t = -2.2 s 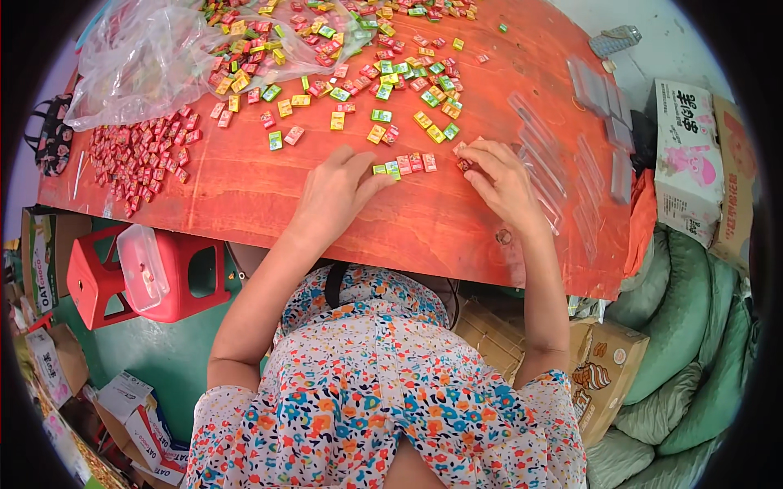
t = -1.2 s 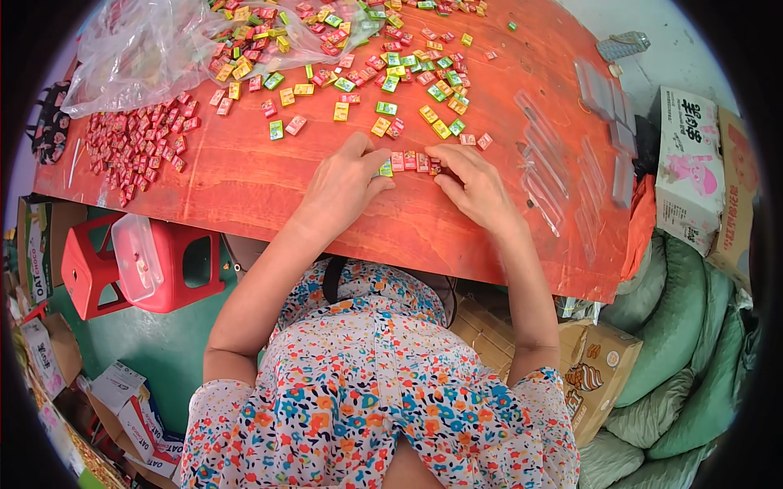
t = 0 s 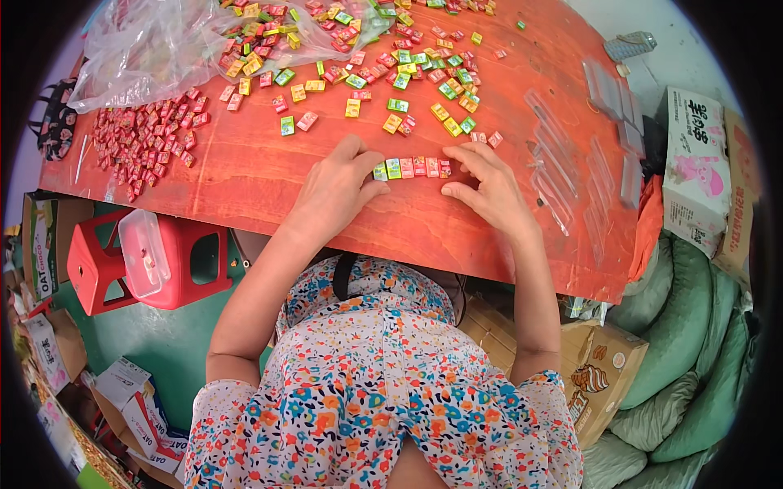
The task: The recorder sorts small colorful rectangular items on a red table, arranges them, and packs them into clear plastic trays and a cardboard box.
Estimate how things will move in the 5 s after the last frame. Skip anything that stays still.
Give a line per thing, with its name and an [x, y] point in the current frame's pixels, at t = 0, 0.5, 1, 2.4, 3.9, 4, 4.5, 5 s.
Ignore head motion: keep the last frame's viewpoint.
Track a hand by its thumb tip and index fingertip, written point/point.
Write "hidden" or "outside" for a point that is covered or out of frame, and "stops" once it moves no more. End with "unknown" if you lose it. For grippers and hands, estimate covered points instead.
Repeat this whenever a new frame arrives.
yellow wrapped candy: [391, 123] [384, 146] [376, 170] hidden [541, 189] stops
green wrapped candy: [393, 169] [393, 169] [392, 168] [538, 194] [548, 197] stops
pink wrapped candy: [406, 167] [406, 167] [405, 169] [548, 199] [553, 204] stops
pink wrapped candy: [420, 166] [420, 166] [418, 168] [553, 204] [558, 212] stops
pink wrapped candy: [432, 167] [432, 167] [432, 168] [559, 210] [562, 218] stops
red wrapped candy: [445, 169] [446, 169] [448, 169] [569, 216] [567, 225] stops
yellow wrapped candy: [439, 111] [439, 111] [439, 111] [439, 111] hidden hidden [447, 166] [445, 174]
yellow wrapped candy: [453, 126] [453, 126] [453, 126] [453, 126] [455, 134] [455, 137] [458, 180] [458, 180]
red wrapped candy: [478, 138] [478, 138] [478, 138] [478, 138] [474, 138] [472, 143] [466, 159] [466, 159]
pink wrapped candy: [494, 139] [494, 139] [494, 139] [494, 139] hidden hidden [491, 156] [499, 173]
left hand: [381, 187]/[378, 158] [387, 133]/[391, 115] [378, 185]/[377, 159] [533, 202]/[543, 187] [446, 142]/[444, 118] [443, 143]/[446, 124] [426, 168]/[441, 144] [439, 176]/[438, 165]
right hand: [446, 188]/[447, 150] [444, 190]/[447, 150] [434, 185]/[434, 146] [548, 216]/[558, 201] [471, 145]/[480, 128] [474, 149]/[478, 136] [486, 164]/[481, 143] [480, 182]/[489, 163]

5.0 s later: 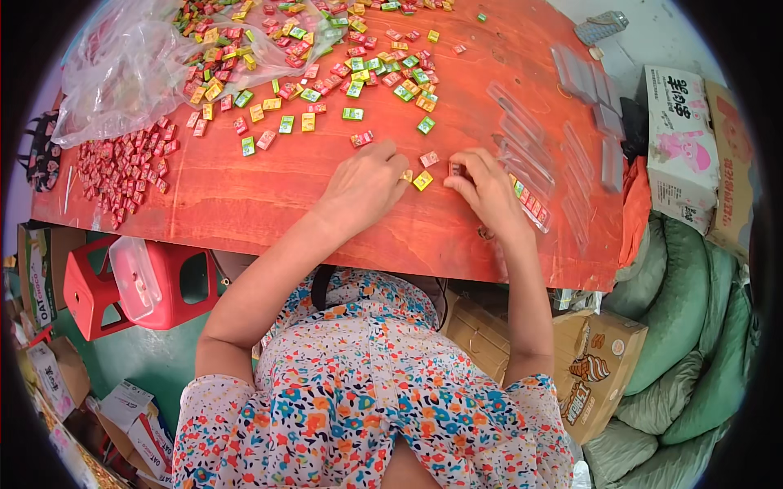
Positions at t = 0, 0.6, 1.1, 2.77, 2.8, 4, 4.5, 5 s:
yellow wrapped candy: [406, 176] [386, 188] hidden [360, 189] stops
yellow wrapped candy: [422, 181] [398, 189] [387, 189] [373, 185] stops
pink wrapped candy: [455, 170] [413, 192] [384, 188] stops
green wrapped candy: [426, 125] [426, 125] [426, 125] [420, 127] [421, 128] [421, 177] stops
green wrapped candy: [352, 114] [352, 114] [352, 114] hidden hidden [337, 189] hidden hidden
left hand: [401, 179]/[400, 168] [388, 201]/[381, 177] [384, 204]/[379, 177] [350, 121]/[354, 106] [350, 122]/[353, 107] [348, 198]/[329, 178] [269, 119]/[264, 104] [315, 111]/[308, 108]
right hand: [446, 180]/[453, 160] [402, 206]/[407, 174] [396, 170]/[397, 145] [426, 140]/[424, 120] [427, 139]/[423, 120] [414, 193]/[412, 160] stops

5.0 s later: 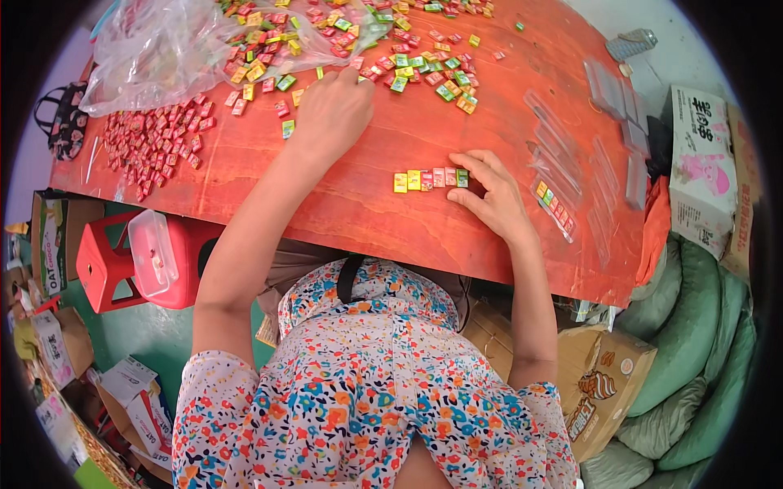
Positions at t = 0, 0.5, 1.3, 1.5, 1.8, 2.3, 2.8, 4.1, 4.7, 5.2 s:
yellow wrapped candy: [400, 182] [403, 182] [546, 170] [546, 166] hidden hidden hidden hidden hidden hidden
yellow wrapped candy: [414, 180] [415, 180] [552, 174] stops
red wrapped candy: [438, 177] [440, 178] [563, 186] [562, 183] [565, 184] [566, 187] stops
pink wrapped candy: [426, 180] [433, 179] [565, 182] [564, 179] [566, 179] [563, 182] stops
red wrapped candy: [450, 176] [451, 178] [569, 191] [568, 189] [569, 191] [571, 194] [572, 197] [572, 197] hidden hidden
green wrapped candy: [462, 178] [463, 182] [578, 199] [576, 195] [576, 197] stops
left hand: [360, 102]/[352, 99] [400, 192]/[404, 163] [538, 177]/[545, 164] [535, 175]/[543, 157] [526, 202]/[544, 160] [526, 218]/[540, 161] [360, 125]/[338, 73] [349, 204]/[353, 178] [373, 213]/[363, 204] [390, 228]/[384, 189]
right hand: [450, 194]/[454, 157] [442, 194]/[444, 162] [556, 195]/[562, 180] [557, 195]/[565, 179] [552, 202]/[565, 181] [536, 208]/[553, 177] [466, 146]/[471, 107] [434, 183]/[432, 162] [425, 194]/[413, 167] [412, 198]/[401, 174]

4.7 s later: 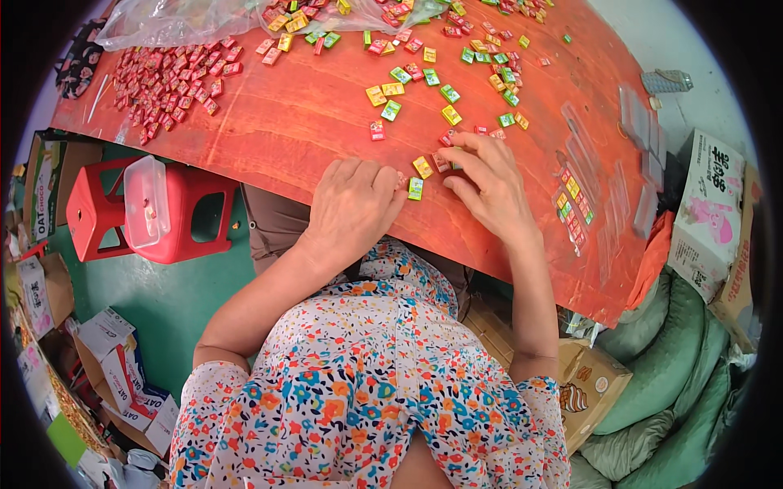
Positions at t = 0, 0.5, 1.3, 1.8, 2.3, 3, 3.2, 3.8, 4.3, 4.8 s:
pink wrapped candy: [401, 180] hidden hidden [398, 176] [392, 176] [384, 177] [380, 181] [380, 179] [380, 177] [386, 176]
green wrapped candy: [415, 188] [416, 190] [418, 173] [417, 171] [411, 174] [402, 178] stops
red wrapped candy: [448, 138] [449, 137] [451, 136] [447, 166] [430, 174] hidden hidden hidden [417, 169] [417, 169]
green wrapped candy: hidden hidden hidden hidden [403, 179] [353, 171] [362, 180] hidden hidden [368, 179]
left hand: [395, 190]/[388, 180] [411, 209]/[413, 168] [412, 194]/[412, 154] [397, 202]/[399, 155] [396, 189]/[402, 162] [348, 183]/[352, 155] [354, 189]/[364, 163] [375, 194]/[382, 176] [375, 201]/[374, 166] [372, 192]/[373, 158]
right hand: [451, 181]/[445, 151] [436, 182]/[430, 156] [444, 141]/[448, 125] [450, 177]/[451, 152] [431, 183]/[426, 158] [399, 189]/[394, 163] [396, 183]/[384, 162] [408, 180]/[395, 161] [443, 179]/[446, 146] [467, 175]/[465, 151]

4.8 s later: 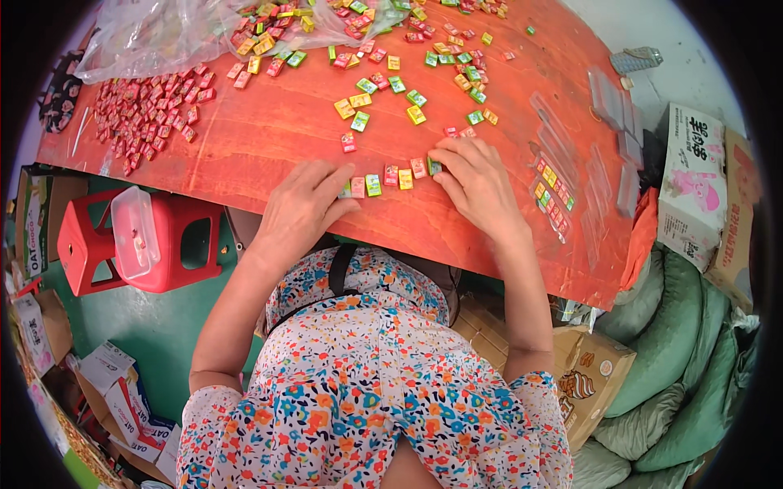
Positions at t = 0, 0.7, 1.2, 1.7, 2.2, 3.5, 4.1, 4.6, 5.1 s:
green wrapped candy: [344, 191] [350, 187] [459, 160] [551, 146] stops
red wrapped candy: [451, 132] [446, 159] [436, 169] [427, 178] hidden hidden hidden hidden hidden
green wrapped candy: [434, 166] [460, 162] [480, 159] stops
yellow wrapped candy: [344, 109] [344, 109] [344, 109] [344, 109] [344, 109] [344, 109] [344, 109] [342, 120] [341, 131]
yellow wrapped candy: [416, 114] [416, 114] [416, 114] [416, 114] [416, 114] [416, 114] [416, 114] [401, 132] [405, 154]
left hand: [349, 203]/[346, 170] [349, 203]/[348, 170] [391, 200]/[390, 163] [359, 214]/[348, 155] [374, 196]/[370, 173] [531, 180]/[546, 136] [506, 192]/[511, 131] [397, 171]/[386, 101] [334, 171]/[341, 143]
right hand: [441, 177]/[437, 153] [449, 167]/[442, 144] [417, 193]/[413, 155] [430, 199]/[432, 155] [408, 197]/[413, 176] [544, 179]/[558, 156] [550, 179]/[562, 154] [391, 155]/[391, 105] [385, 111]/[368, 94]

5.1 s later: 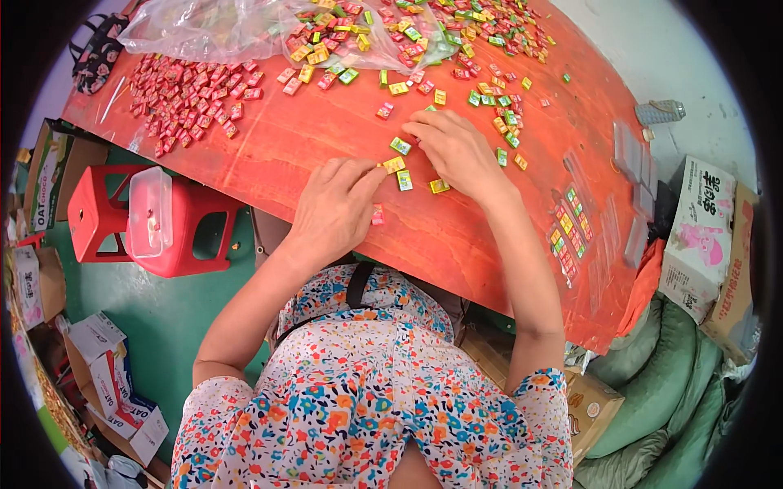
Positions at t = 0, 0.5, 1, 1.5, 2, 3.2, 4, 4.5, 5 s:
green wrapped candy: [506, 202] [506, 202] [506, 202] [506, 202] [506, 202] [506, 202] [484, 184] [468, 172] [487, 185]
pink wrapped candy: [377, 215] [377, 215] [377, 215] [377, 215] [377, 215] [377, 215] [371, 220] [411, 200] [446, 184]
yellow wrapped candy: [393, 164] [393, 164] [394, 180] [393, 177] [403, 183] stops
yellow wrapped candy: [381, 155] [378, 165] [380, 180] [367, 184] hidden [378, 178] stops
red wrapped candy: hidden [427, 159] [400, 167] [377, 179] [391, 180] stops
green wrapped candy: [400, 145] [400, 145] [400, 145] [400, 145] [400, 145] [400, 145] [400, 145] [400, 145] [359, 178]
left hand: [369, 193]/[381, 167] [374, 172]/[377, 150] [372, 186]/[384, 165] [368, 193]/[371, 158] [389, 186]/[392, 161] [376, 195]/[375, 164] [369, 224]/[369, 200] [447, 195]/[460, 167] [379, 194]/[375, 150]
right hand: [424, 142]/[411, 123] [429, 167]/[423, 148] [405, 166]/[395, 149] [396, 188]/[386, 164] [419, 190]/[424, 163] [410, 198]/[407, 159] [449, 195]/[451, 166] [471, 188]/[472, 162] [447, 198]/[447, 168]

